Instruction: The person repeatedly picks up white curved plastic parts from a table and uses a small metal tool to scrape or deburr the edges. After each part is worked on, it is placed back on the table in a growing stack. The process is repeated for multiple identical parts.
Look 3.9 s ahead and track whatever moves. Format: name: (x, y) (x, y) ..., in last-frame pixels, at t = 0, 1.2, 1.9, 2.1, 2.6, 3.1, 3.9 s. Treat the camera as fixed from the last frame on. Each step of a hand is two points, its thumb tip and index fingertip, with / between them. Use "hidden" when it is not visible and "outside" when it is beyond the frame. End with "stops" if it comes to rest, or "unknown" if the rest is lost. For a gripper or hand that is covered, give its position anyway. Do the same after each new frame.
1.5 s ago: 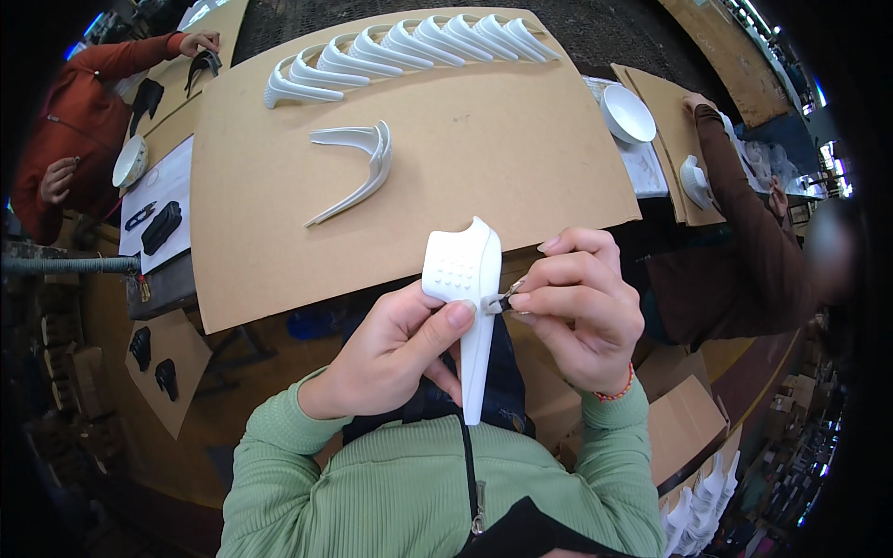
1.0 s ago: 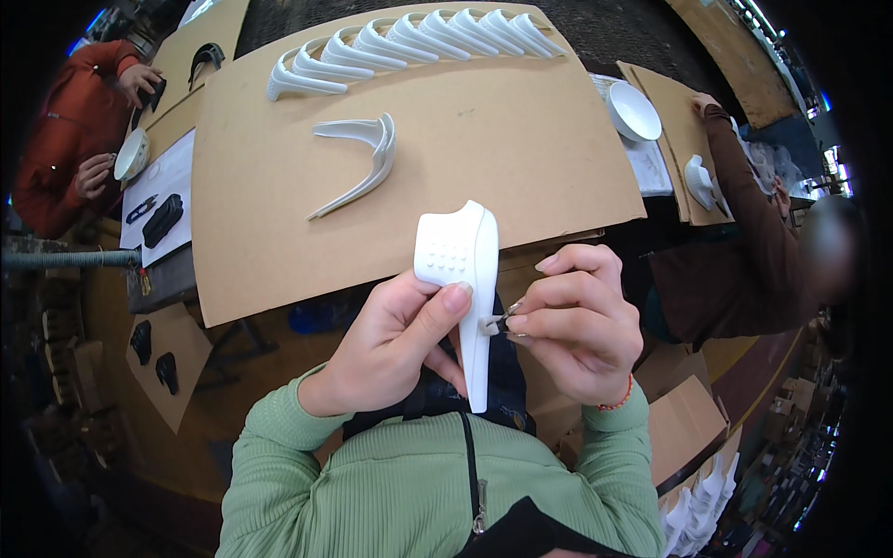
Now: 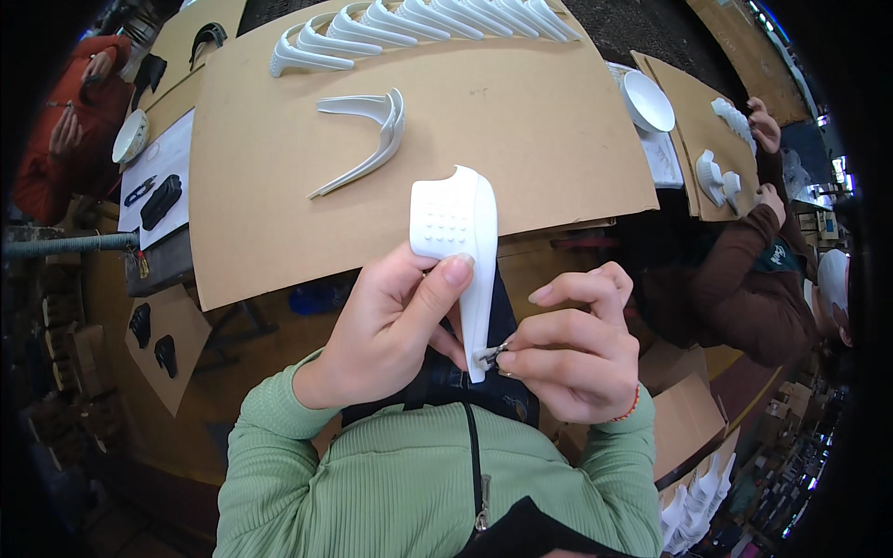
white curved plastic heel part: (463, 240) (422, 218) (200, 83) (227, 64) (266, 75) (257, 68) (257, 68)
white curved plastic heel part: (388, 126) (388, 126) (388, 126) (388, 126) (388, 126) (388, 126) (266, 138)
small metal clip tool with pad: (491, 354) (467, 361) (560, 274) (555, 270) (565, 257) (662, 132) hidden
left hand: (456, 260)/(483, 271) (389, 230)/(442, 244) (190, 94)/(197, 79) (207, 77)/(220, 68) (241, 86)/(253, 89) (366, 99)/(360, 74) (252, 155)/(255, 132)
right hand: (520, 369)/(514, 359) (488, 373)/(485, 368) (564, 282)/(577, 276) (561, 278)/(574, 274) (573, 265)/(582, 259) (672, 145)/(671, 139) (645, 116)/(645, 113)

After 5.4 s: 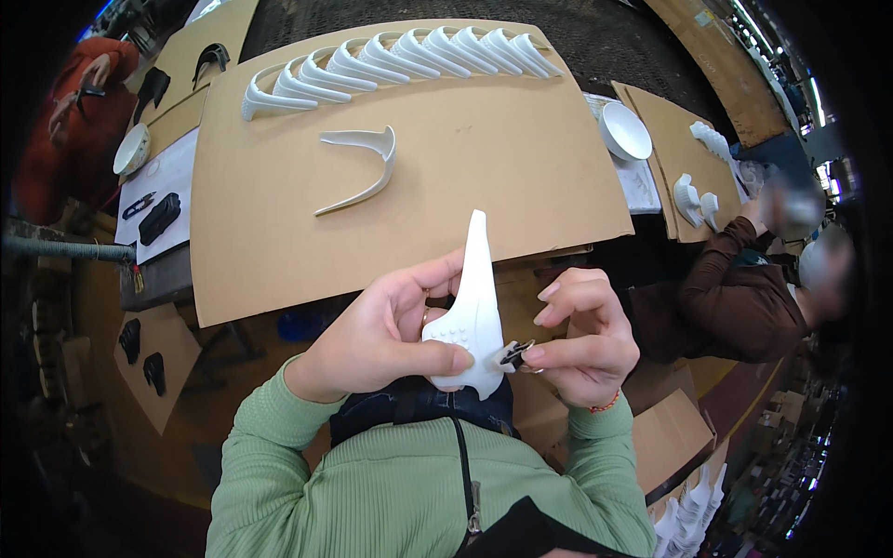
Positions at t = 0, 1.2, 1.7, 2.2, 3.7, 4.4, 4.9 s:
white curved plastic heel part: hidden (468, 333) (471, 339) (476, 362) (465, 297) (469, 294) (464, 283)
small metal clip tool with pad: (511, 356) (504, 345) (506, 324) (519, 298) (502, 287) (499, 297) (493, 314)
right hand: (516, 369)/(525, 356) (508, 359)/(515, 348) (510, 338)/(523, 327) (520, 312)/(533, 306) (515, 297)/(525, 287) (516, 307)/(522, 298) (509, 328)/(516, 315)

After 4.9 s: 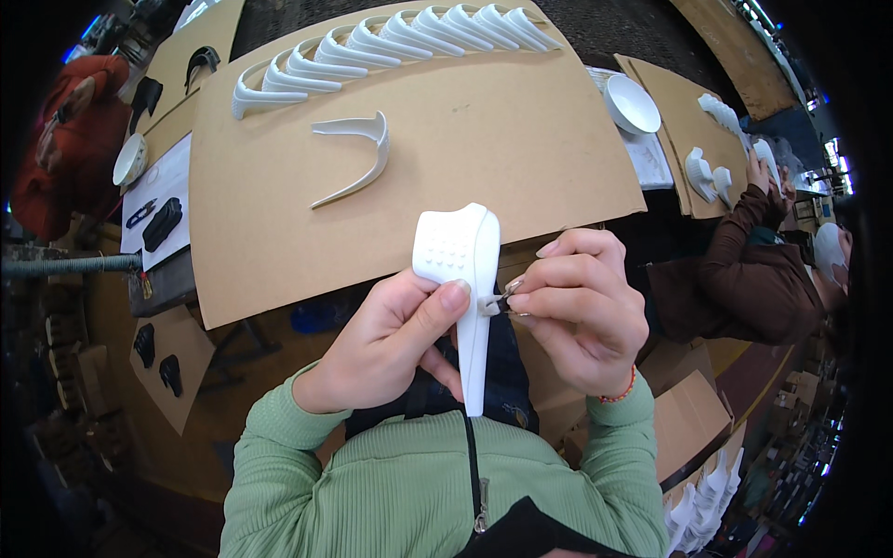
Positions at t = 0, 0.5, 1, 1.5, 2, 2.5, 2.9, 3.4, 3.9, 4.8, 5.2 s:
white curved plastic heel part: (465, 272) (456, 256) (447, 247) (448, 247) (440, 252) (181, 175) (187, 110) (225, 111) stops
white curved plastic heel part: (381, 142) (381, 142) (381, 142) (381, 142) (381, 142) (381, 142) (381, 142) (381, 142) (381, 142) (345, 150) (284, 222)
small metal clip tool with pad: (498, 303) (491, 329) (484, 354) (512, 341) (464, 329) (459, 368) (490, 327) (501, 311) (531, 295) (649, 112) (635, 110)
left hand: (454, 283)/(488, 300) (449, 273)/(482, 283) (443, 267)/(471, 277) (424, 261)/(462, 276) (409, 267)/(448, 289) (198, 198)/(232, 164) (176, 122)/(187, 112) (209, 120)/(224, 118) (200, 129)/(205, 122) (342, 177)/(338, 176) (292, 252)/(277, 178)
right hand: (516, 316)/(521, 303) (517, 341)/(514, 332) (511, 368)/(504, 356) (530, 344)/(536, 335) (484, 333)/(487, 329) (480, 367)/(476, 368) (499, 327)/(508, 325) (511, 311)/(520, 307) (539, 295)/(549, 291) (652, 113)/(654, 113) (632, 114)/(633, 112)

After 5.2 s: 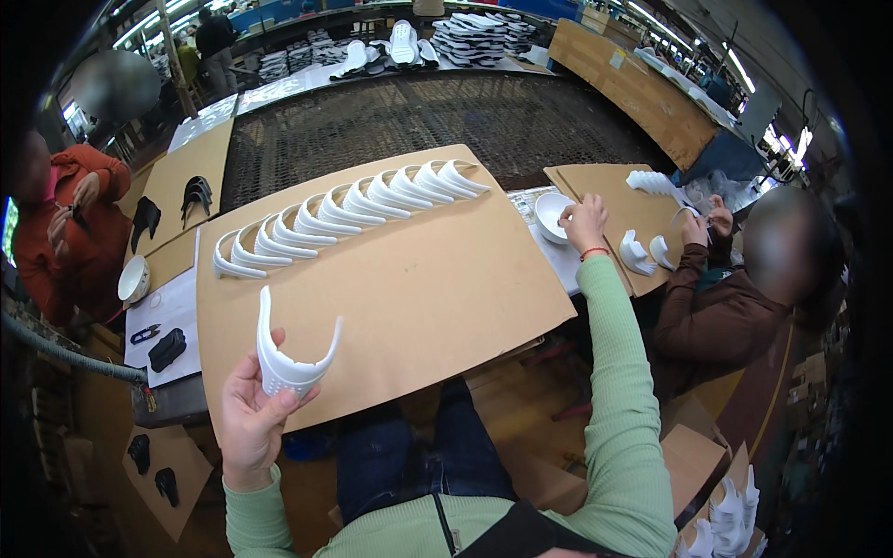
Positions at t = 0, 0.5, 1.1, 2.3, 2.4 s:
white curved plastic heel part: (289, 370) (315, 377) (425, 417) (420, 431) (420, 430)
small metal clip tool with pad: (567, 218) (569, 217) (502, 398) (457, 438) (457, 438)
left hand: (296, 391)/(278, 333) (323, 403)/(305, 344) (433, 451)/(431, 352) (431, 473)/(425, 359) (431, 474)/(425, 359)
right hand: (565, 222)/(565, 220) (571, 218)/(573, 217) (509, 400)/(513, 386) (467, 443)/(462, 447) (466, 442)/(462, 446)

